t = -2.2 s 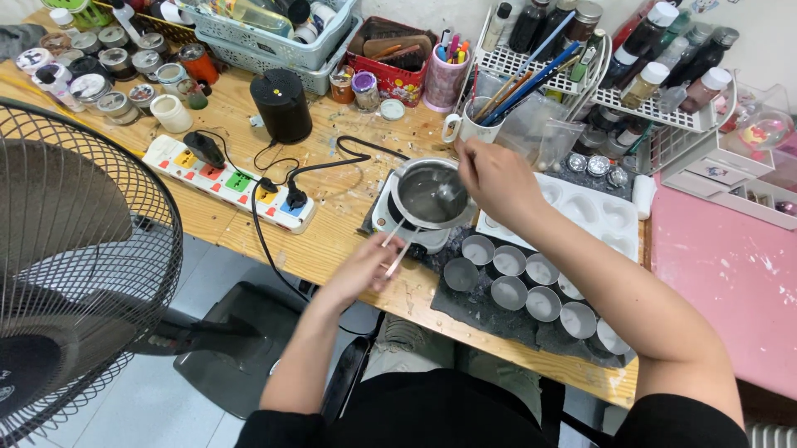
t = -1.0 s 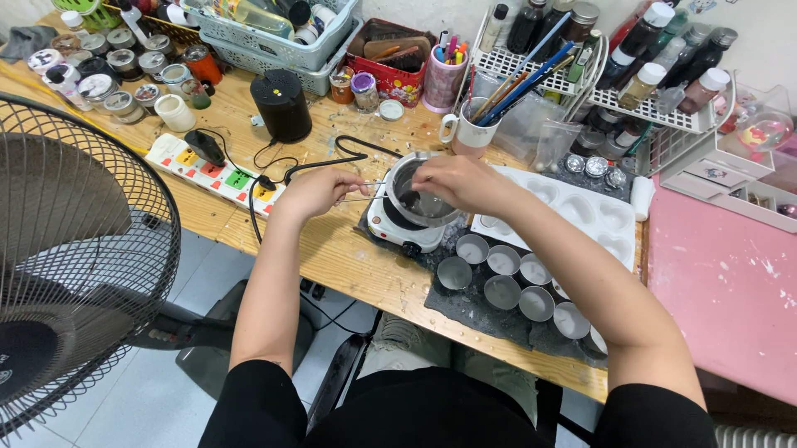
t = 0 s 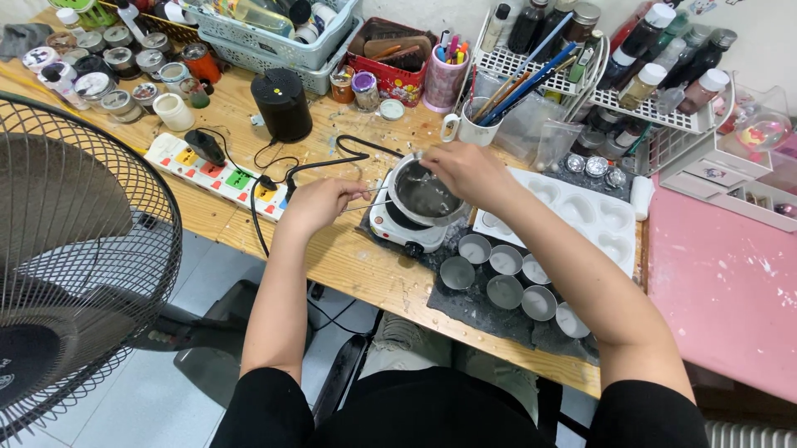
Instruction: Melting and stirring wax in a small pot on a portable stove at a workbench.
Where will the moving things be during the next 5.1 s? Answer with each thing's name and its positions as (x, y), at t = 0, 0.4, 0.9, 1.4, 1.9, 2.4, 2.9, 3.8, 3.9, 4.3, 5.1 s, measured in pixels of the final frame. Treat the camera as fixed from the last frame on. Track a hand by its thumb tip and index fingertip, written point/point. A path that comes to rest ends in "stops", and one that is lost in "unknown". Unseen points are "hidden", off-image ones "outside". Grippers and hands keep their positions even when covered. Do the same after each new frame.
metal spoon: (421, 171) (408, 189) (457, 179) (432, 166) (401, 181) (450, 175) (454, 176) (451, 195) (456, 179) (444, 193) (453, 170)
left hand: (353, 195)/(364, 194) (355, 198)/(364, 198) (377, 241)/(386, 242) (408, 236)/(417, 266) (410, 234)/(408, 271) (439, 242)/(449, 260) (454, 247)/(462, 261) (453, 251)/(460, 266) stops
right hand: (426, 167)/(427, 162) (422, 192)/(416, 187) (460, 159)/(469, 163) (422, 130)/(436, 139) (397, 172)/(396, 168) (454, 144)/(463, 152) (473, 147)/(472, 155) (494, 174)/(481, 185) (494, 172)/(485, 176) (476, 186)/(471, 190) (487, 172)/(482, 175)

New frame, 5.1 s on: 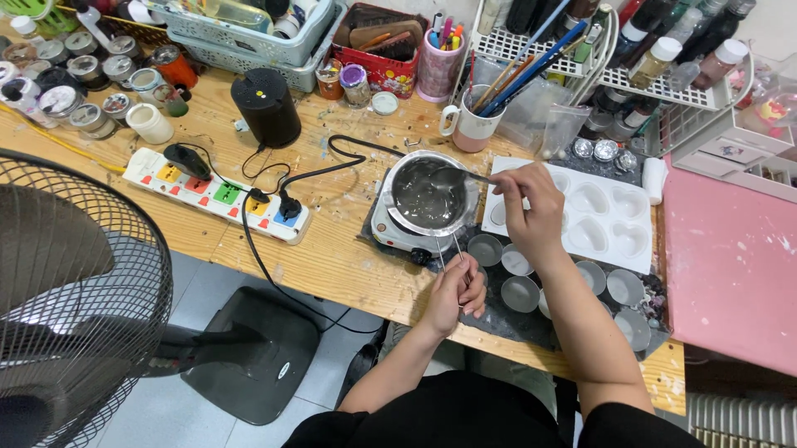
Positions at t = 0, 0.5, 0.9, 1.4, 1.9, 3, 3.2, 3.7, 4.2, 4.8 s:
metal spoon: (464, 177) (453, 201) (451, 200) (461, 186) (465, 194) (459, 198) (462, 199) (463, 206) (458, 218) (443, 208)
right hand: (503, 177)/(497, 179) (470, 214)/(471, 204) (463, 218)/(465, 209) (477, 178)/(476, 180) (490, 188)/(489, 187) (469, 215)/(472, 210) (488, 190)/(485, 196) (499, 185)/(485, 197) (473, 218)/(471, 215) (450, 224)/(454, 216)

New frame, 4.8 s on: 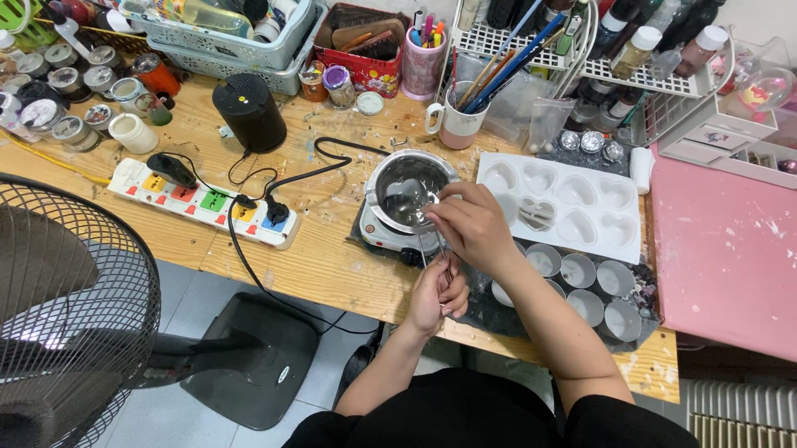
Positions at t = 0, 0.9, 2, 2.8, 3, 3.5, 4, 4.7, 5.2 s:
metal spoon: (421, 203) (429, 190) (438, 197) (444, 204) (444, 205) (443, 206) (447, 194) (439, 200) (435, 196)
left hand: (442, 259)/(453, 272) (441, 259)/(452, 274) (442, 262)/(455, 277) (454, 295)/(448, 285) (416, 263)/(399, 264) (429, 276)/(419, 287) (465, 267)/(474, 270) (441, 261)/(458, 273) (440, 261)/(459, 274)
right hand: (429, 218)/(432, 210) (442, 208)/(443, 200) (451, 206)/(449, 197) (466, 204)/(462, 199) (465, 202)/(462, 199) (464, 205)/(459, 201) (459, 203)/(461, 198) (451, 212)/(454, 205) (448, 205)/(449, 201)

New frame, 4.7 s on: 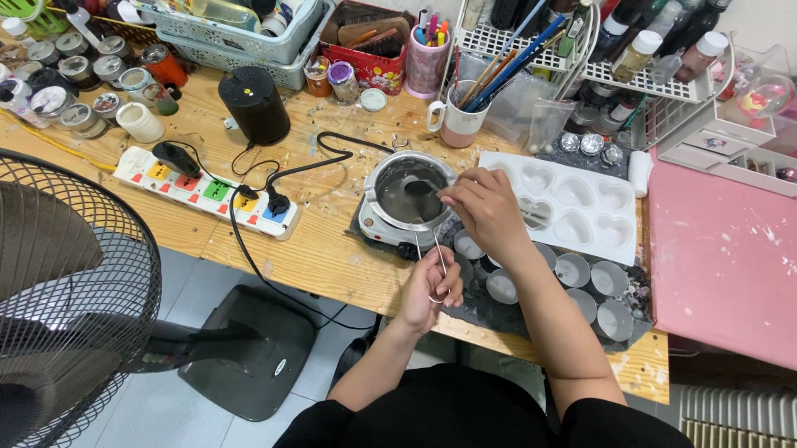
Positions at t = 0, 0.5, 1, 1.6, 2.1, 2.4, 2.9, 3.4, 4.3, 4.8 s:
metal spoon: (431, 190) (427, 186) (432, 177) (436, 191) (416, 191) (424, 205) (427, 191) (416, 196) (417, 194) (419, 201)
right hand: (442, 203)/(445, 195) (440, 196)/(441, 192) (444, 167)/(445, 168) (447, 202)/(450, 199) (425, 200)/(426, 194) (434, 203)/(434, 198) (441, 195)/(439, 188) (423, 202)/(428, 197) (431, 200)/(431, 195) (434, 203)/(429, 199)

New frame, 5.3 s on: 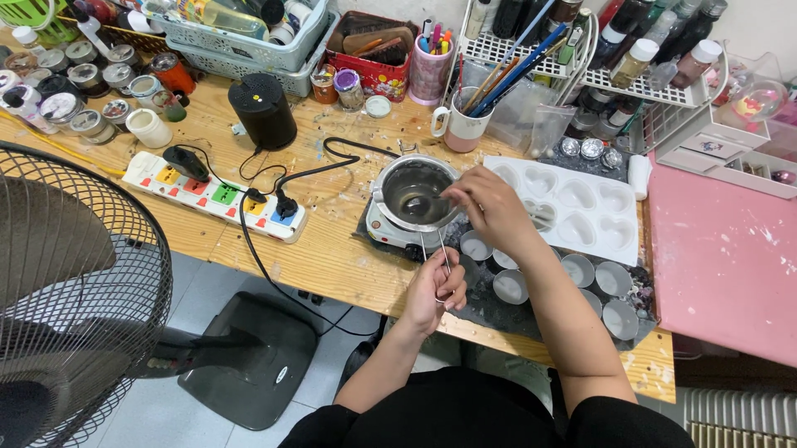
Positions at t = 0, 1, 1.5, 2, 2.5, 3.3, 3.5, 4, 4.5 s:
metal spoon: (433, 202) (453, 191) (451, 193) (441, 206) (443, 202) (450, 188) (452, 185) (420, 173) (412, 200)
left hand: (439, 254)/(455, 264) (439, 252)/(455, 263) (440, 252)/(456, 263) (438, 252)/(454, 264) (439, 253)/(454, 264) (440, 254)/(454, 265) (428, 248)/(454, 265) (412, 243)/(433, 266) (390, 242)/(404, 267)
right hand: (453, 195)/(449, 194) (498, 171)/(480, 180) (502, 185)/(484, 192) (480, 209)/(467, 211) (482, 198)/(470, 201) (466, 193)/(466, 190) (467, 185)/(468, 186) (425, 147)/(431, 153) (420, 182)/(422, 181)

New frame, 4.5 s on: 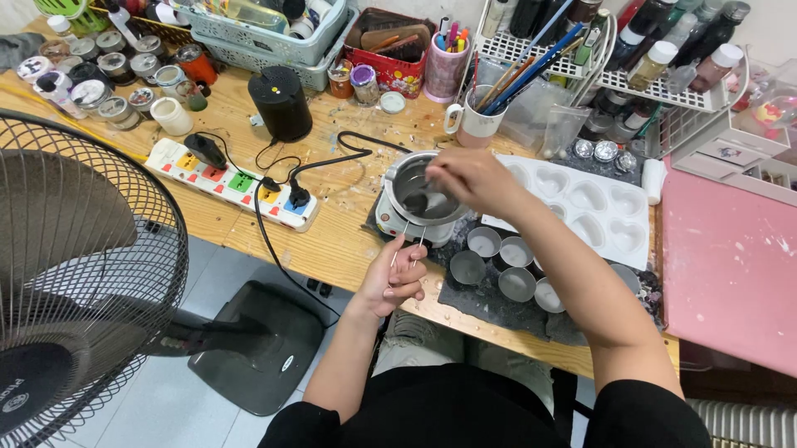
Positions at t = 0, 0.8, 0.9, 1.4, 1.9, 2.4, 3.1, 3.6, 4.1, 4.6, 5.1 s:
small metal melting pot with wire handle: (427, 189) (429, 191) (427, 190) (429, 189) (430, 187) (431, 190) (443, 184) (436, 188) (430, 190) (436, 191) (439, 193)
metal spoon: (423, 193) (429, 192) (427, 190) (436, 167) (454, 185) (451, 177) (467, 184) (466, 176) (430, 181) (466, 182) (430, 183)
left hand: (400, 234)/(412, 260) (412, 237)/(426, 264) (410, 237)/(423, 263) (402, 232)/(411, 258) (411, 235)/(420, 259) (414, 237)/(426, 262) (413, 232)/(432, 252) (365, 191)/(374, 187) (360, 179)/(369, 176) (366, 193)/(373, 186) (370, 203)/(377, 196)
right hand: (432, 175)/(434, 175) (417, 140)/(430, 149) (414, 144)/(424, 149) (458, 173)/(448, 168) (465, 175)/(469, 169) (470, 182)/(464, 175) (487, 148)/(480, 160) (474, 151)/(471, 139) (429, 164)/(428, 161) (468, 154)/(471, 139) (428, 159)/(431, 159)

